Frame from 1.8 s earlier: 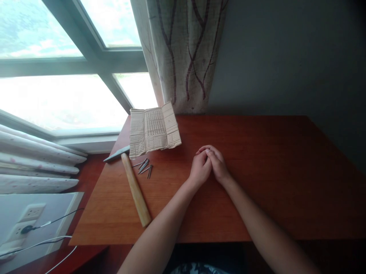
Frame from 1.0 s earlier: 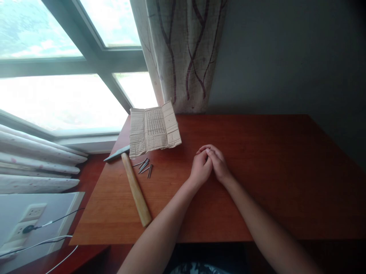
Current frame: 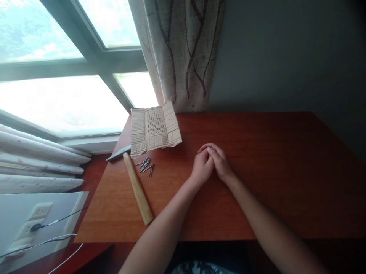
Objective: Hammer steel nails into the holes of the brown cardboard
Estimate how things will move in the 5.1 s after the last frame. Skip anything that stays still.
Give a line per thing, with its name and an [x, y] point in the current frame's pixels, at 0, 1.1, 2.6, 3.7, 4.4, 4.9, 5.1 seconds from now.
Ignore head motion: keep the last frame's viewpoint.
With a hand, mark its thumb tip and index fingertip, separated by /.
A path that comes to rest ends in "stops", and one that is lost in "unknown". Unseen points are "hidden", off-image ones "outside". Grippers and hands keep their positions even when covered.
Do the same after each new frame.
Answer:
left hand: [213, 154]/[214, 160] [213, 153]/[214, 161] [213, 154]/[215, 161] [213, 154]/[215, 161] [213, 153]/[216, 160] [219, 166]/[220, 169] [194, 190]/[197, 192]
right hand: [208, 149]/[203, 151] [208, 149]/[203, 151] [208, 149]/[203, 151] [208, 150]/[203, 151] [209, 150]/[204, 152] [211, 151]/[207, 152] [197, 165]/[195, 163]

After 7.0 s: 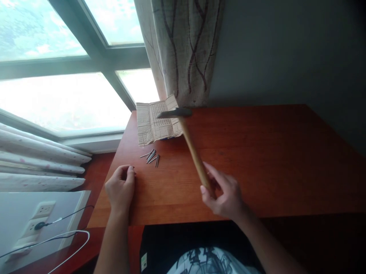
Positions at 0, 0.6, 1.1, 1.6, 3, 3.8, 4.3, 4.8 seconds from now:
wooden-handled hammer: [193, 151] [245, 145] [244, 144] [244, 145] [248, 140] stops
brown perforated cardboard: [159, 120] [159, 120] [159, 120] [159, 120] [159, 120] [159, 120] [163, 119] [184, 131]
left hand: [133, 168]/[133, 169] [133, 168]/[133, 166] [134, 168]/[134, 165] [134, 167]/[134, 165] [137, 168]/[136, 166] [140, 133]/[140, 132] [147, 118]/[152, 123] [171, 134]/[172, 131]
right hand: [206, 189]/[204, 164] [248, 162]/[251, 150] [248, 159]/[250, 148] [248, 159]/[251, 148] [248, 159]/[252, 147] [248, 159]/[251, 148] [248, 159]/[251, 148] [266, 147]/[261, 142]

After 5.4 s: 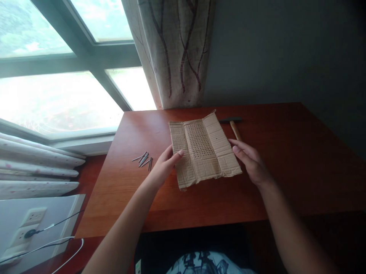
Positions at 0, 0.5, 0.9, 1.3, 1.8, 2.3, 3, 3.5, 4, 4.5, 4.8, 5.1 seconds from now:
wooden-handled hammer: [238, 137] [238, 137] [238, 137] [238, 137] [238, 137] [238, 137] [241, 142] [246, 140] [277, 109] [285, 113] [287, 116] [281, 120]
left hand: [185, 152]/[186, 146] [179, 155]/[177, 144] [198, 179]/[201, 160] [203, 180]/[204, 161] [194, 177]/[202, 162] [195, 176]/[200, 162] [199, 178]/[198, 159] [156, 150]/[156, 147] [138, 160]/[138, 157] [143, 165]/[141, 164] [139, 164]/[137, 163] [139, 160]/[138, 158]
right hand: [232, 148]/[225, 141] [224, 151]/[221, 140] [228, 155]/[223, 144] [216, 168]/[205, 159] [215, 168]/[206, 160] [217, 166]/[209, 161] [237, 138]/[239, 137] [240, 133]/[239, 134] [261, 111]/[257, 126] [258, 121]/[253, 136] [255, 126]/[249, 139] [249, 128]/[248, 143]

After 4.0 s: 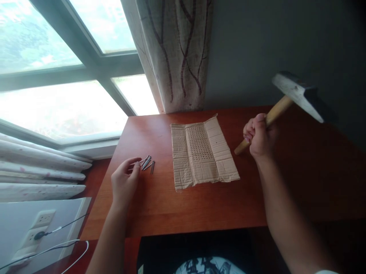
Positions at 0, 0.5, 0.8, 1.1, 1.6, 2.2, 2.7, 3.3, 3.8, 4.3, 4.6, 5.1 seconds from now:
wooden-handled hammer: [276, 112] [284, 115] [285, 118] [278, 122] [275, 122] [277, 120] [275, 120] [275, 120] [273, 120] [271, 120] [263, 119] [258, 154]
steel nail: [138, 162] hidden hidden hidden hidden [219, 154] [215, 154] [215, 155] [216, 156] stops
left hand: [141, 163]/[141, 160] [145, 168]/[144, 167] [142, 167]/[140, 166] [142, 163]/[141, 161] [142, 159]/[141, 161] [215, 155]/[215, 156] [212, 156]/[213, 155] [212, 156]/[213, 156] stops
right hand: [260, 114]/[258, 128] [258, 124]/[255, 139] [255, 129]/[250, 141] [249, 131]/[250, 145] [246, 131]/[248, 146] [248, 131]/[248, 145] [248, 130]/[249, 146] [248, 130]/[248, 146] [247, 131]/[248, 146] [246, 131]/[246, 145] [248, 139]/[251, 145] [264, 167]/[285, 175]

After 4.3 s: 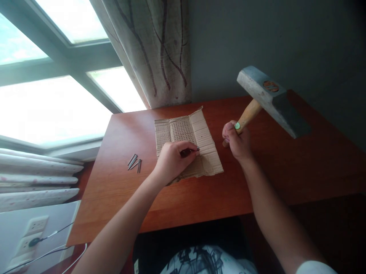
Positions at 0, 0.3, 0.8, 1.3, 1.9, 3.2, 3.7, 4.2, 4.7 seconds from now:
wooden-handled hammer: [252, 110] [244, 110] [240, 146] [245, 145] [237, 149] [240, 151] [237, 152] [239, 152] [287, 112]
left hand: [195, 153]/[197, 154] [195, 153]/[198, 154] [195, 153]/[199, 154] [196, 153]/[198, 154] [195, 154]/[198, 155] [187, 162]/[190, 157] stops
right hand: [228, 123]/[231, 137] [230, 131]/[234, 137] [245, 159]/[266, 165] [248, 159]/[272, 168] [244, 162]/[263, 169] [249, 160]/[269, 170] [245, 161]/[262, 171] [245, 161]/[262, 171] [246, 122]/[249, 139]

